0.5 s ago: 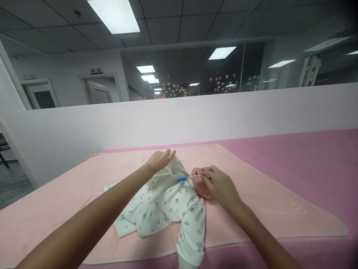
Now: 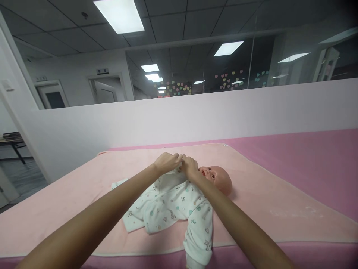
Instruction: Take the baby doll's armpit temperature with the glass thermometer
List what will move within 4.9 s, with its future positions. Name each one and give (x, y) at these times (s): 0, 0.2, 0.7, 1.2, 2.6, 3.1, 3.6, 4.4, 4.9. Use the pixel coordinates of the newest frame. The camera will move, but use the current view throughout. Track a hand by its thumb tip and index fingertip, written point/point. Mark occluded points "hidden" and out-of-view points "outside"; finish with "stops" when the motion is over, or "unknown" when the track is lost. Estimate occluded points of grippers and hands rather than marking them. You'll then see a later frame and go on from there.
left hand: (180, 162)/(177, 162) (173, 168)/(173, 158) (164, 201)/(158, 199) (175, 169)/(174, 173) (176, 169)/(172, 178) stops
right hand: (183, 166)/(182, 161) (184, 162)/(186, 163) (201, 179)/(199, 181) (213, 163)/(208, 166) (219, 160)/(212, 164) (218, 160)/(212, 164) (217, 161)/(211, 165) (219, 160)/(214, 164) (217, 161)/(212, 167)

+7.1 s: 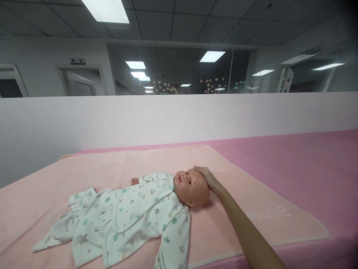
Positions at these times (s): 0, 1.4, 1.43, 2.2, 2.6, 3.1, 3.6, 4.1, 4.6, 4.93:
left hand: (205, 174)/(201, 169) (200, 173)/(198, 168) (200, 174)/(198, 169) (197, 180)/(194, 175) (197, 180)/(195, 174) (200, 176)/(197, 170) (203, 180)/(201, 170) (201, 182)/(200, 174) (208, 178)/(210, 171) (216, 170)/(219, 171)

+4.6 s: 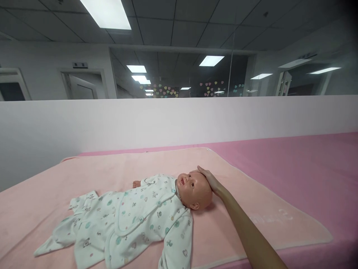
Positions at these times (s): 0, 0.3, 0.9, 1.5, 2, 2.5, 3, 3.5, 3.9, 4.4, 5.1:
glass thermometer with blue end: hidden hidden hidden hidden (173, 177) (208, 214) (216, 224) stops
white patterned baby wrap shirt: (142, 217) (142, 217) (142, 217) (148, 214) (147, 219) (145, 220) (146, 221) (142, 222) (140, 220) (140, 226) (140, 226)
left hand: (210, 181)/(212, 174) (217, 172)/(221, 174) unknown
right hand: (198, 166)/(189, 174) (198, 166)/(189, 174) (197, 168)/(190, 175) (165, 188)/(162, 190) (183, 168)/(182, 175) (227, 211)/(222, 216) (187, 206)/(181, 203) (179, 205)/(173, 192) (177, 200)/(173, 195) stops

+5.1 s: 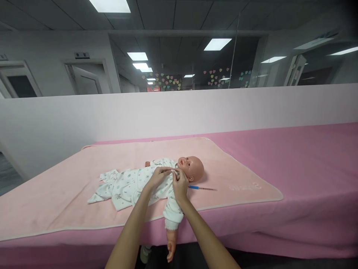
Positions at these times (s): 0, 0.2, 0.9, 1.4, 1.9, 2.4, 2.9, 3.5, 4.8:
left hand: (172, 172)/(176, 170) (172, 171)/(176, 170) (170, 171)/(172, 171) (170, 175)/(172, 169) (158, 179)/(159, 175) (157, 179)/(159, 175) (155, 179)/(157, 184) (157, 181)/(158, 176) (159, 183)/(162, 181)
right hand: (176, 173)/(174, 171) (176, 173)/(175, 171) (175, 175)/(172, 173) (175, 175)/(172, 173) (163, 179)/(161, 179) stops

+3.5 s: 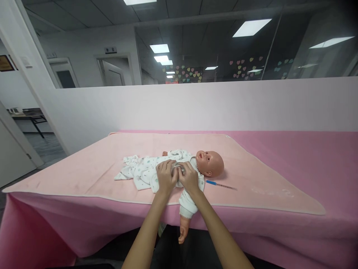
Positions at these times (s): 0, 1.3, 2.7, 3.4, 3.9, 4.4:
left hand: (175, 168)/(175, 163) (175, 170)/(179, 169) (178, 169)/(179, 167) (170, 173)/(169, 170) (169, 176)/(169, 172) (168, 177)/(169, 173)
right hand: (181, 167)/(178, 166) (182, 166)/(179, 166) (183, 166)/(179, 167) (177, 169)/(171, 167) (171, 173)/(168, 172) (172, 171)/(169, 173)

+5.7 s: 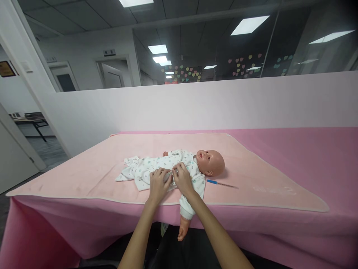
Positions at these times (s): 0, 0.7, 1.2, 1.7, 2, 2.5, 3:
left hand: (171, 175)/(172, 172) (171, 175)/(172, 173) (172, 176)/(172, 178) (169, 174)/(171, 174) (168, 173)/(170, 175) (166, 172)/(167, 171) (164, 171)/(162, 170)
right hand: (175, 170)/(172, 171) (174, 170)/(171, 171) (174, 170)/(171, 171) (174, 169)/(172, 170) (174, 169)/(172, 170) (174, 169)/(172, 170) (181, 165)/(179, 162)

